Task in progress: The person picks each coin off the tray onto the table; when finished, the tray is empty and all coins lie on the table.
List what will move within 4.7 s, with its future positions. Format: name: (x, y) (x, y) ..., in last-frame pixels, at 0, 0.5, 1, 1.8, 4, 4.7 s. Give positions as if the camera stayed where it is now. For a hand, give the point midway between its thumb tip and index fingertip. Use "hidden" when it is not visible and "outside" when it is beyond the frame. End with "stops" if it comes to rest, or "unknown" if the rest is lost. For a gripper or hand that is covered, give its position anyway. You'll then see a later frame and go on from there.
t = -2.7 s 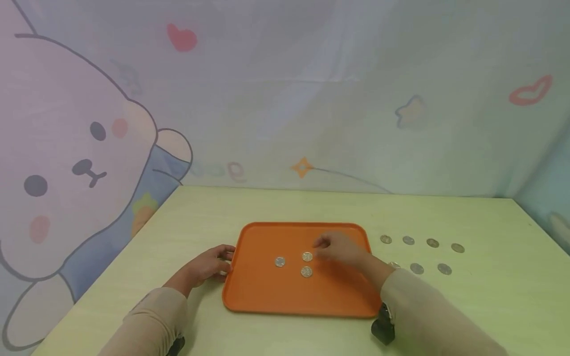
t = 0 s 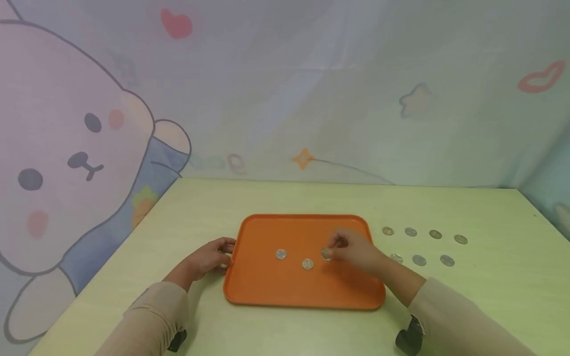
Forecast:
pale gold coin: (326, 254) (362, 255) (402, 250) (457, 253) (469, 264) (469, 265)
right hand: (323, 246) (357, 248) (396, 244) (448, 247) (460, 250) (422, 239)

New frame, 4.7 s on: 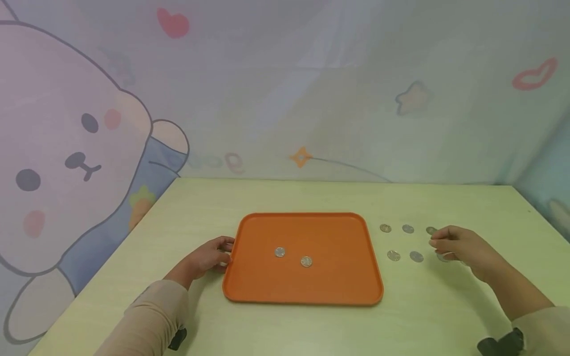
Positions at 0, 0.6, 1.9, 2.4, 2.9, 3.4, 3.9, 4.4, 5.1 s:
pale gold coin: (306, 261) (306, 261) (306, 261) (305, 261) (306, 262) (309, 263) (316, 261) (341, 262) (391, 263)
right hand: (419, 236) (370, 233) (309, 249) (301, 253) (303, 256) (306, 256) (312, 252) (337, 254) (383, 255)

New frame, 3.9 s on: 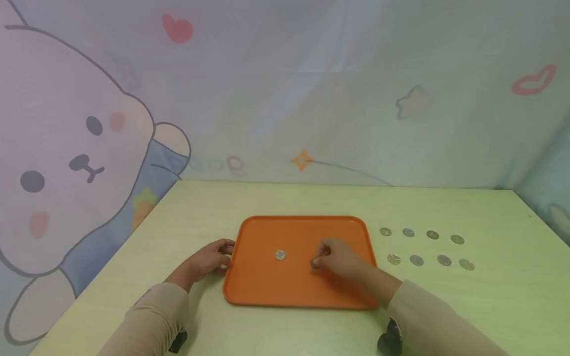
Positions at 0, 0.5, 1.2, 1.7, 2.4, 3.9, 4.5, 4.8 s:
pale gold coin: (316, 264) (341, 265) (391, 267) (404, 277) (401, 284) stops
right hand: (312, 255) (337, 257) (383, 259) (395, 269) (393, 276) (343, 251) (312, 252) (301, 250)

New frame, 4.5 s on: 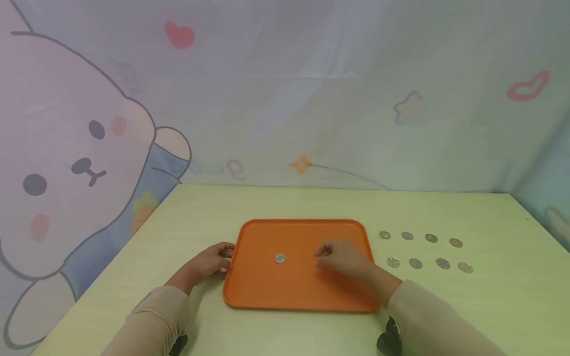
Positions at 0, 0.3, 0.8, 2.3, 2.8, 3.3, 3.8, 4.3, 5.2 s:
silver coin: (280, 258) (280, 258) (280, 258) (279, 259) (292, 264) (332, 264) (382, 270) (419, 276) (428, 289)
right hand: (312, 254) (300, 253) (287, 250) (280, 253) (292, 255) (329, 255) (375, 260) (408, 267) (417, 279)

